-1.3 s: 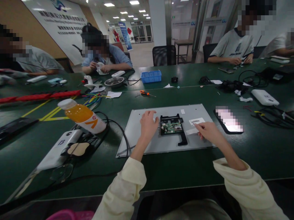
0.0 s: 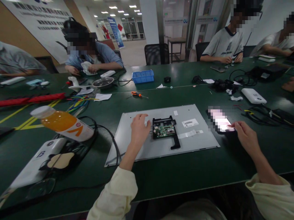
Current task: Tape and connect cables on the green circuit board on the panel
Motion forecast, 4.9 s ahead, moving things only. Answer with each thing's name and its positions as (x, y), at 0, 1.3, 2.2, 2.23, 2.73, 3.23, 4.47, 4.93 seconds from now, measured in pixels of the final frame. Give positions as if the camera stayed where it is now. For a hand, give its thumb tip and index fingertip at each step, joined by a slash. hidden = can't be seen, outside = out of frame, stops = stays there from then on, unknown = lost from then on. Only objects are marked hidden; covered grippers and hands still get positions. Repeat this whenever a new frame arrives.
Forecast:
right hand: (237, 125)/(232, 127) (240, 125)/(234, 127) (235, 119)/(231, 121) (235, 119)/(231, 121) (241, 120)/(234, 123) (245, 122)/(238, 126) (244, 123)/(237, 126) (242, 123)/(234, 125)

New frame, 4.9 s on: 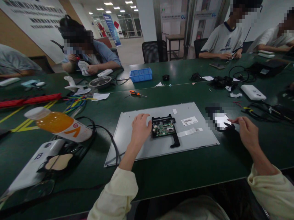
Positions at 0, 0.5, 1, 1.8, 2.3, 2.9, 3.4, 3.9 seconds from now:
right hand: (241, 120)/(234, 122) (239, 120)/(232, 122) (243, 119)/(235, 120) (242, 116)/(236, 120) (240, 118)/(234, 121) (232, 117)/(227, 117) (237, 115)/(233, 114) (232, 120)/(227, 117)

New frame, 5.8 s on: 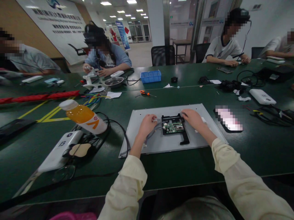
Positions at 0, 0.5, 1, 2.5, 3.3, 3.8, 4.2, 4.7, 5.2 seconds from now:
small white tape piece: (155, 119) (153, 118) (152, 119) (160, 118) stops
left hand: (155, 122)/(157, 119) (155, 121)/(156, 118) (153, 122)/(155, 119) (161, 120)/(162, 119) (160, 120)/(163, 120) (161, 121)/(161, 119) (161, 120)/(162, 120) (160, 121)/(161, 120) (161, 118)/(161, 119)

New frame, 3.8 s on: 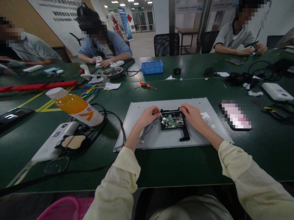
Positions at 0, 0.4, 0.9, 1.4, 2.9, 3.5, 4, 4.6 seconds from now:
left hand: (159, 115)/(160, 113) (159, 114)/(161, 114) (159, 115)/(160, 114) (160, 112)/(159, 113) (162, 111)/(160, 115) (157, 106)/(158, 109) (156, 105)/(157, 109) (163, 112)/(165, 113)
right hand: (183, 109)/(179, 109) (182, 110)/(179, 109) (183, 109)/(180, 109) (185, 109)/(181, 107) (177, 108)/(174, 108) (176, 110)/(173, 110) (176, 107)/(175, 110) (203, 119)/(201, 114)

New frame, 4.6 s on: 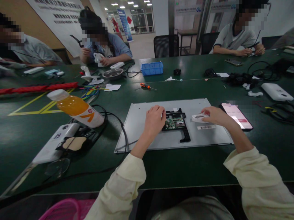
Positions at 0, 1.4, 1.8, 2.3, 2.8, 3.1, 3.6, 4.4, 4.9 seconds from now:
white flat ribbon cable: (198, 117) (190, 130) (192, 130) (188, 131) (187, 131) (187, 130) (191, 131) (186, 131) (186, 131)
left hand: (163, 112)/(165, 114) (182, 131)/(189, 130) (182, 135)/(188, 132) (183, 134)/(186, 133) (181, 134)/(182, 134) (181, 135)/(182, 134) (187, 140)/(184, 134) (168, 110)/(166, 116) (161, 108)/(160, 104)
right hand: (203, 119)/(201, 114) (194, 130)/(191, 128) (192, 126)/(191, 125) (193, 129)/(188, 131) (193, 130)/(189, 131) (193, 129)/(189, 132) (193, 128)/(189, 130) (190, 102)/(185, 104) (187, 120)/(188, 120)

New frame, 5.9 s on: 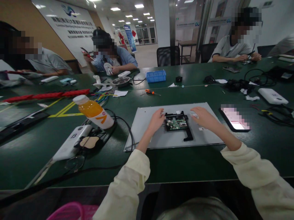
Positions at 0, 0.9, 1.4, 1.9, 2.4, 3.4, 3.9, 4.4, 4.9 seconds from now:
white flat ribbon cable: (195, 116) (201, 118) (204, 118) stops
small white tape piece: (178, 112) (178, 112) (178, 113) (190, 109) stops
small white tape piece: (163, 114) (158, 114) (155, 112) stops
left hand: (163, 115)/(165, 110) (158, 114)/(158, 115) (156, 114)/(155, 109) (173, 118)/(171, 111) (173, 120)/(170, 112) (172, 134)/(164, 119) (174, 138)/(166, 121) stops
right hand: (192, 115)/(190, 110) (188, 116)/(185, 111) (179, 114)/(176, 114) (195, 113)/(189, 111) (189, 117)/(188, 108) (190, 116)/(194, 108) (190, 117)/(193, 108) (190, 117)/(193, 108) (225, 117)/(236, 105)

